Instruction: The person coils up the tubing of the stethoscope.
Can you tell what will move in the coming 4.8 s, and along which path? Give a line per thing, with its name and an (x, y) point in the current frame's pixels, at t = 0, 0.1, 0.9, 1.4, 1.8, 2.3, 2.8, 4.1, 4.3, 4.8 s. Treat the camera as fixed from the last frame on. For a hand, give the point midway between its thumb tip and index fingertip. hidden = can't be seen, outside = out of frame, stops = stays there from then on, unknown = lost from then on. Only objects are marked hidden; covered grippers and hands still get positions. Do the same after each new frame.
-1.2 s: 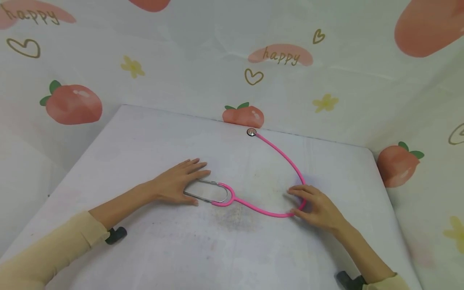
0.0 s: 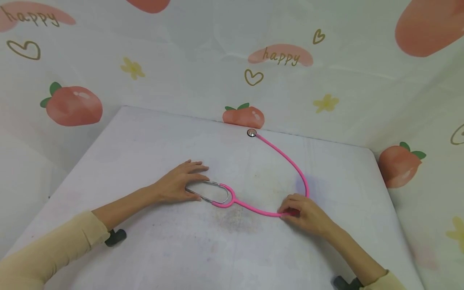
pink stethoscope: (241, 202) (241, 202) (243, 188) (245, 183) (247, 182) (250, 180) (252, 178) (247, 163) (246, 164) (244, 167)
left hand: (202, 191) (202, 190) (204, 178) (205, 174) (207, 172) (212, 169) (218, 170) (227, 161) (227, 161) (229, 165)
right hand: (280, 218) (280, 217) (287, 194) (286, 182) (284, 174) (275, 161) (271, 152) (248, 145) (245, 146) (238, 150)

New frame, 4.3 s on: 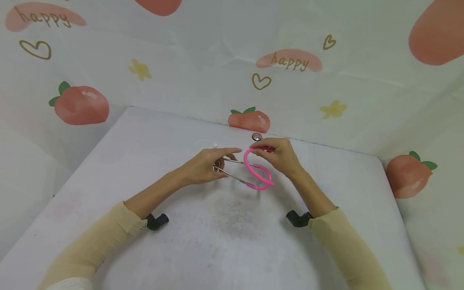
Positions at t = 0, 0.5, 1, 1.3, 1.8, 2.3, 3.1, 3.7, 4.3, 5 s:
pink stethoscope: (252, 168) (249, 171) (247, 170) (246, 167) (245, 159) (244, 152) (242, 143) (242, 144) (240, 149) (238, 152)
left hand: (232, 165) (235, 168) (233, 169) (230, 167) (226, 159) (225, 154) (219, 141) (218, 140) (219, 143) (221, 147)
right hand: (251, 150) (243, 154) (247, 153) (253, 149) (264, 144) (265, 148) (263, 154) (266, 159) (263, 172) (257, 176)

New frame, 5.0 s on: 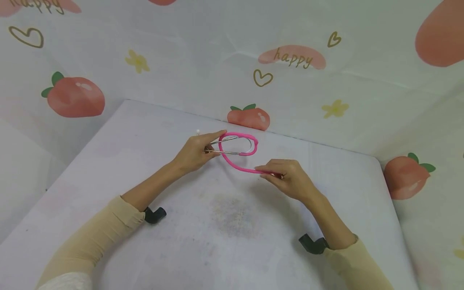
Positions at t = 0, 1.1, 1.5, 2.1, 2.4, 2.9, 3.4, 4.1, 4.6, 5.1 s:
pink stethoscope: (238, 150) (239, 161) (242, 165) (245, 167) (246, 167) (246, 168) (246, 168) (248, 159) (248, 157) (247, 148)
left hand: (220, 144) (223, 155) (227, 161) (231, 169) (232, 170) (235, 168) (235, 172) (236, 163) (236, 160) (232, 149)
right hand: (257, 175) (259, 165) (259, 155) (258, 143) (258, 140) (255, 135) (251, 133) (252, 133) (250, 140) (251, 146)

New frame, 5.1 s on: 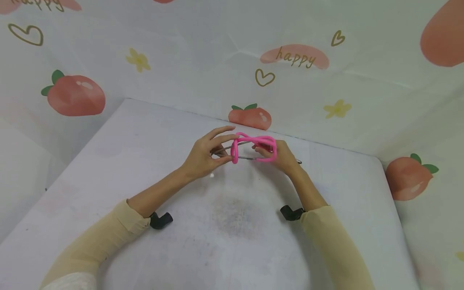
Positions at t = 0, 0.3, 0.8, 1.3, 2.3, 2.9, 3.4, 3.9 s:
pink stethoscope: (248, 148) (245, 145) (242, 138) (238, 136) (239, 144) (239, 147) (241, 150) (243, 154)
left hand: (233, 149) (232, 145) (226, 139) (222, 136) (227, 139) (227, 142) (229, 145) (235, 153)
right hand: (252, 146) (256, 148) (261, 150) (256, 159) (250, 175) (251, 173) (252, 169) (252, 164)

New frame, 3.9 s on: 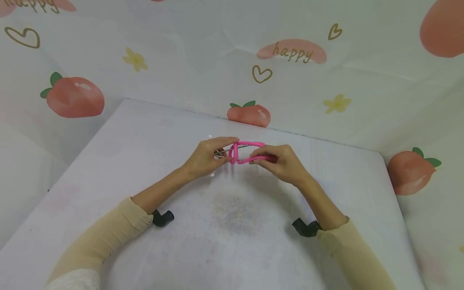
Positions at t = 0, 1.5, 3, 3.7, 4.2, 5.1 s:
pink stethoscope: (241, 152) (253, 169) (251, 164) (247, 154) (247, 158) (245, 148)
left hand: (233, 151) (243, 169) (240, 166) (233, 153) (232, 151) (231, 145)
right hand: (251, 162) (256, 153) (260, 150) (262, 156) (258, 160) (254, 164)

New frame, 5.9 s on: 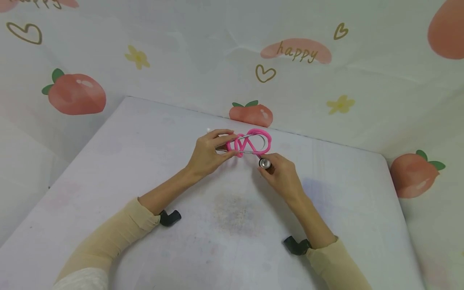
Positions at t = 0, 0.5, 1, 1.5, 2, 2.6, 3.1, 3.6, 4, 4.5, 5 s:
pink stethoscope: (246, 144) (245, 143) (246, 145) (247, 147) (249, 152) (249, 153) (249, 154) stops
left hand: (236, 145) (236, 143) (237, 149) (238, 152) (240, 155) (239, 155) (238, 155) (241, 158) stops
right hand: (257, 165) (255, 166) (257, 163) (263, 158) (262, 151) stops

